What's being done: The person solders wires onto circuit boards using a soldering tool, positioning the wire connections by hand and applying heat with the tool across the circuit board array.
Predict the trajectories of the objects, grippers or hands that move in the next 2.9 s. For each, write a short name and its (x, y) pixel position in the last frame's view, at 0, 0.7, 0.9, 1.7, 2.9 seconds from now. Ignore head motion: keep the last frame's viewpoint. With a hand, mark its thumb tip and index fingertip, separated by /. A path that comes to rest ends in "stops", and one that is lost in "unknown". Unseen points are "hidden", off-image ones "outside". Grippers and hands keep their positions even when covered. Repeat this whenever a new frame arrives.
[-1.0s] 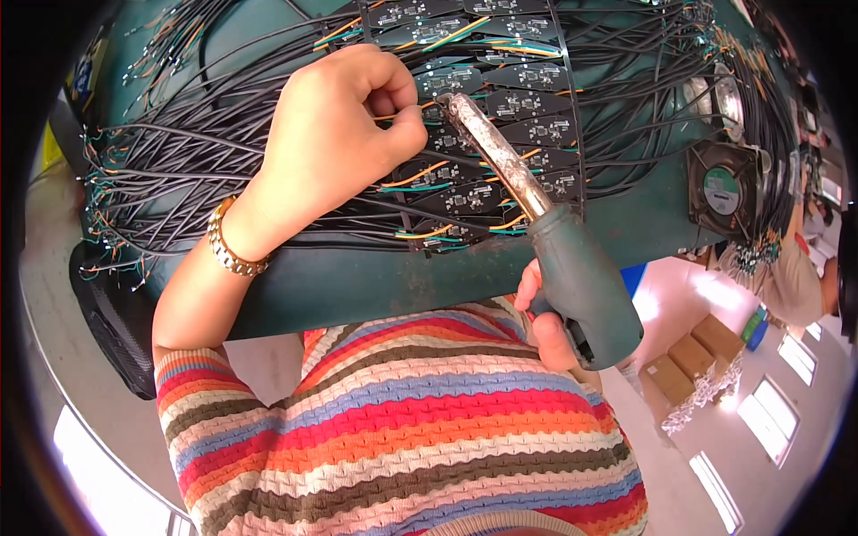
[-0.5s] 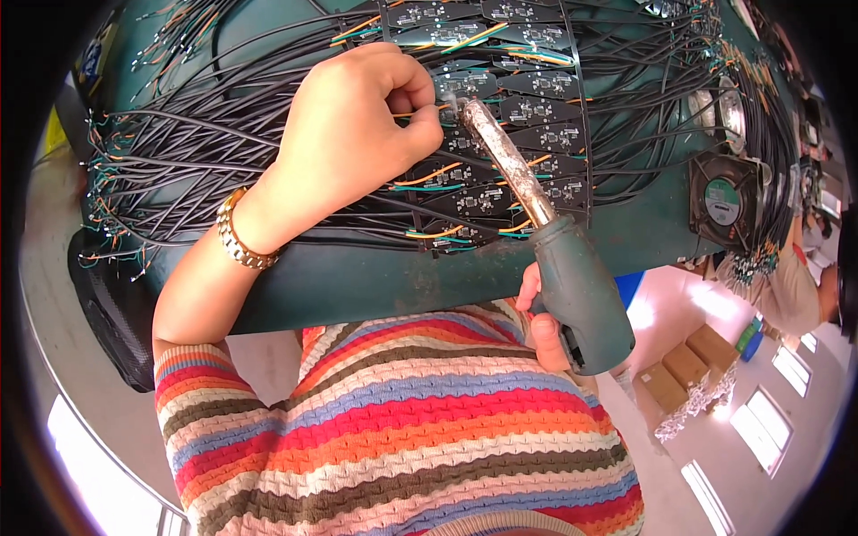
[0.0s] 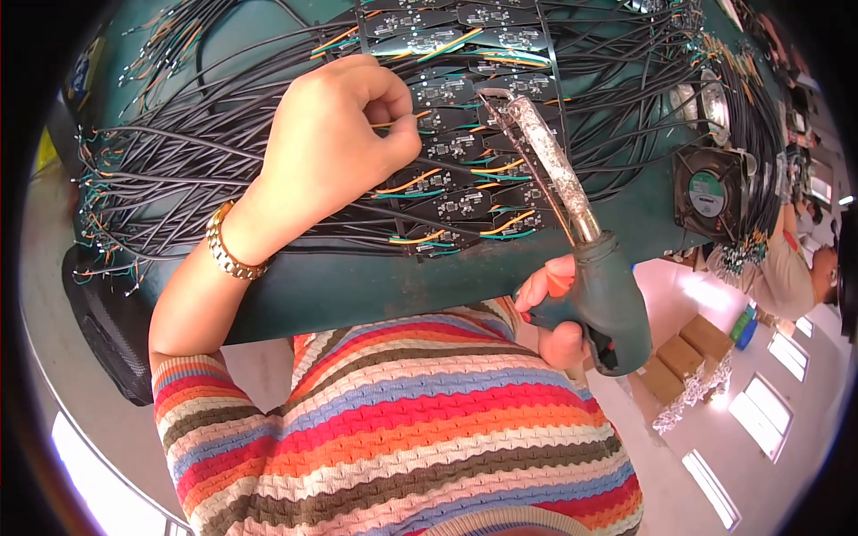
green-handled soldering gun: (598, 259) (650, 218) (647, 219) (584, 248) (581, 265)
black cable with orange and green wires: hidden (424, 41) outside (462, 114) (481, 127)
left hand: (398, 121)/(393, 113) (442, 38)/(438, 20) outside (482, 114)/(470, 113) (488, 123)/(478, 122)
right hand: (540, 330)/(545, 268) (622, 300)/(610, 220) (622, 294)/(614, 222) (550, 316)/(563, 253) (549, 315)/(550, 288)

